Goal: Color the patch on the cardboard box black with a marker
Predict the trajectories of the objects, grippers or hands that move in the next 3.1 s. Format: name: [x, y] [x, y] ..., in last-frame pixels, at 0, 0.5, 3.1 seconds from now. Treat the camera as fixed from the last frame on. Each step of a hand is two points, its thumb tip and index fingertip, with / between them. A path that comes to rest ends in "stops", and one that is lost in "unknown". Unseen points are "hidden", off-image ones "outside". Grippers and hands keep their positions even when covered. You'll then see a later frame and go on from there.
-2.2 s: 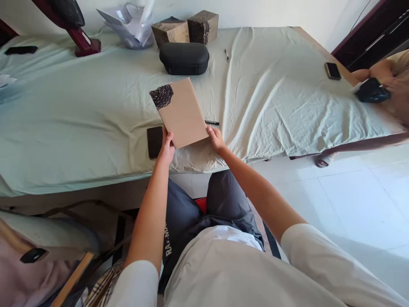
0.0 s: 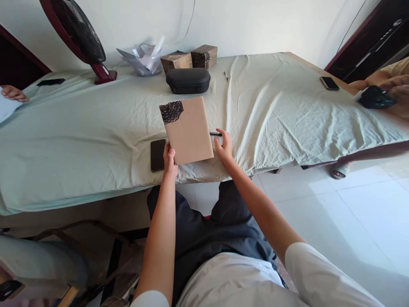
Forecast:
cardboard box with black patch: [187, 130] [188, 132] [202, 138]
left hand: [171, 149]/[175, 140] [170, 149]/[176, 143] [157, 136]/[184, 144]
right hand: [214, 136]/[213, 128] [207, 134]/[206, 136] [234, 121]/[214, 128]

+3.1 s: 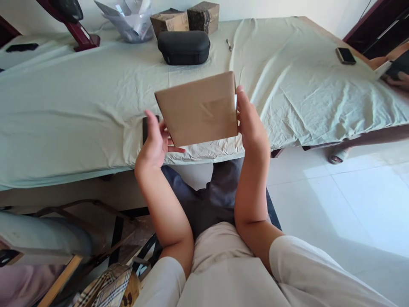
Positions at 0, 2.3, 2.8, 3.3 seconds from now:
cardboard box with black patch: [199, 109] [189, 128] [199, 104] [195, 103]
right hand: [236, 84]/[213, 97] [205, 116]/[199, 99] [229, 141]/[208, 93] [217, 134]/[214, 86]

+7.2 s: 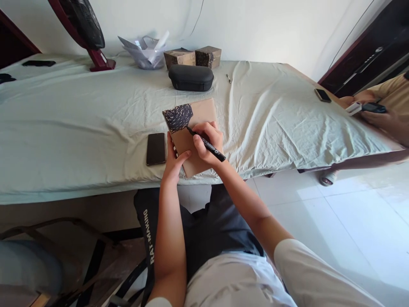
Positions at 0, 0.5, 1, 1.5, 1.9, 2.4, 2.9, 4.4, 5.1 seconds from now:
cardboard box with black patch: [192, 136] [192, 136] [193, 135] [182, 132] [174, 131] [171, 132] [165, 132] [158, 131] [158, 132]
black marker: [206, 144] [203, 146] [198, 148] [241, 133] [220, 131] [216, 130] [213, 131] [212, 138] [207, 134]
black marker cap: hidden hidden hidden [208, 129] [208, 129] [208, 129] [199, 129] stops
left hand: [191, 151]/[173, 129] [191, 150]/[173, 129] [190, 150]/[174, 128] [185, 152]/[155, 130] [182, 154]/[147, 132] [180, 157]/[148, 133] [172, 157]/[144, 139] [164, 159]/[145, 143] [165, 158]/[142, 140]
right hand: [193, 135]/[190, 134] [190, 136]/[187, 135] [185, 141]/[182, 140] [234, 131]/[233, 123] [223, 135]/[219, 128] [219, 133]/[213, 130] [213, 133]/[208, 130] [215, 141]/[211, 138] [209, 138]/[205, 139]

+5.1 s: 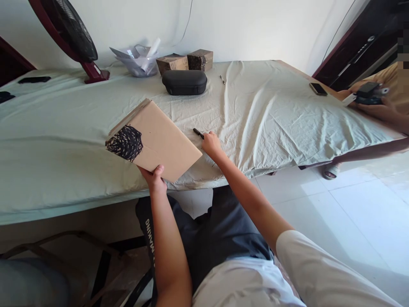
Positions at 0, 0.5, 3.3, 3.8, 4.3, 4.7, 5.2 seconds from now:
cardboard box with black patch: [154, 140] [154, 140] hidden [188, 132] [191, 136] [187, 119] [182, 135]
left hand: [163, 165]/[139, 149] [163, 166]/[138, 148] [166, 151]/[146, 146] unknown
right hand: [207, 141]/[202, 143] [200, 137]/[201, 130] unknown

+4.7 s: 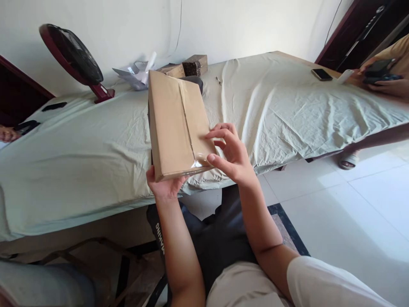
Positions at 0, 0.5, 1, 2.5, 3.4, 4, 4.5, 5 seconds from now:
cardboard box with black patch: [180, 126] [179, 141] [194, 145] [162, 162] [170, 155] [180, 152] stops
black marker: hidden hidden hidden [202, 143] [233, 129] [198, 145] [199, 152] [199, 154]
left hand: [153, 160]/[174, 146] [156, 165]/[161, 154] [192, 169]/[171, 138] [171, 179]/[129, 152] [167, 163]/[140, 150] [180, 159]/[160, 145] [180, 161]/[159, 142] [179, 161]/[156, 144]
right hand: [206, 155]/[202, 138] [199, 150]/[203, 128] [219, 137]/[206, 137] [201, 140]/[194, 140] [237, 125]/[225, 123] [180, 138]/[178, 140] [185, 147]/[184, 149] [184, 149]/[186, 152]

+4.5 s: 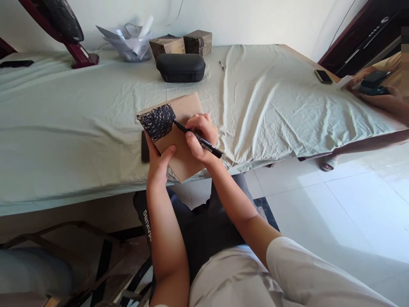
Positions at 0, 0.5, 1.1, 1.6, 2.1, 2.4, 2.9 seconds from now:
cardboard box with black patch: [176, 136] [175, 136] [174, 136] [171, 135] [141, 136] [143, 138] [142, 140]
black marker: [198, 139] [197, 141] [196, 139] [220, 132] [208, 131] [202, 131] [196, 128]
left hand: [176, 146]/[152, 123] [175, 146]/[148, 124] [173, 145]/[151, 124] [170, 147]/[143, 124] [148, 158]/[111, 132] [148, 159]/[117, 134] [146, 160]/[117, 138]
right hand: [183, 131]/[182, 133] [181, 134]/[184, 137] [182, 132]/[182, 136] [223, 120]/[208, 120] [207, 129]/[200, 124] [204, 135]/[199, 126] [198, 130]/[192, 123]

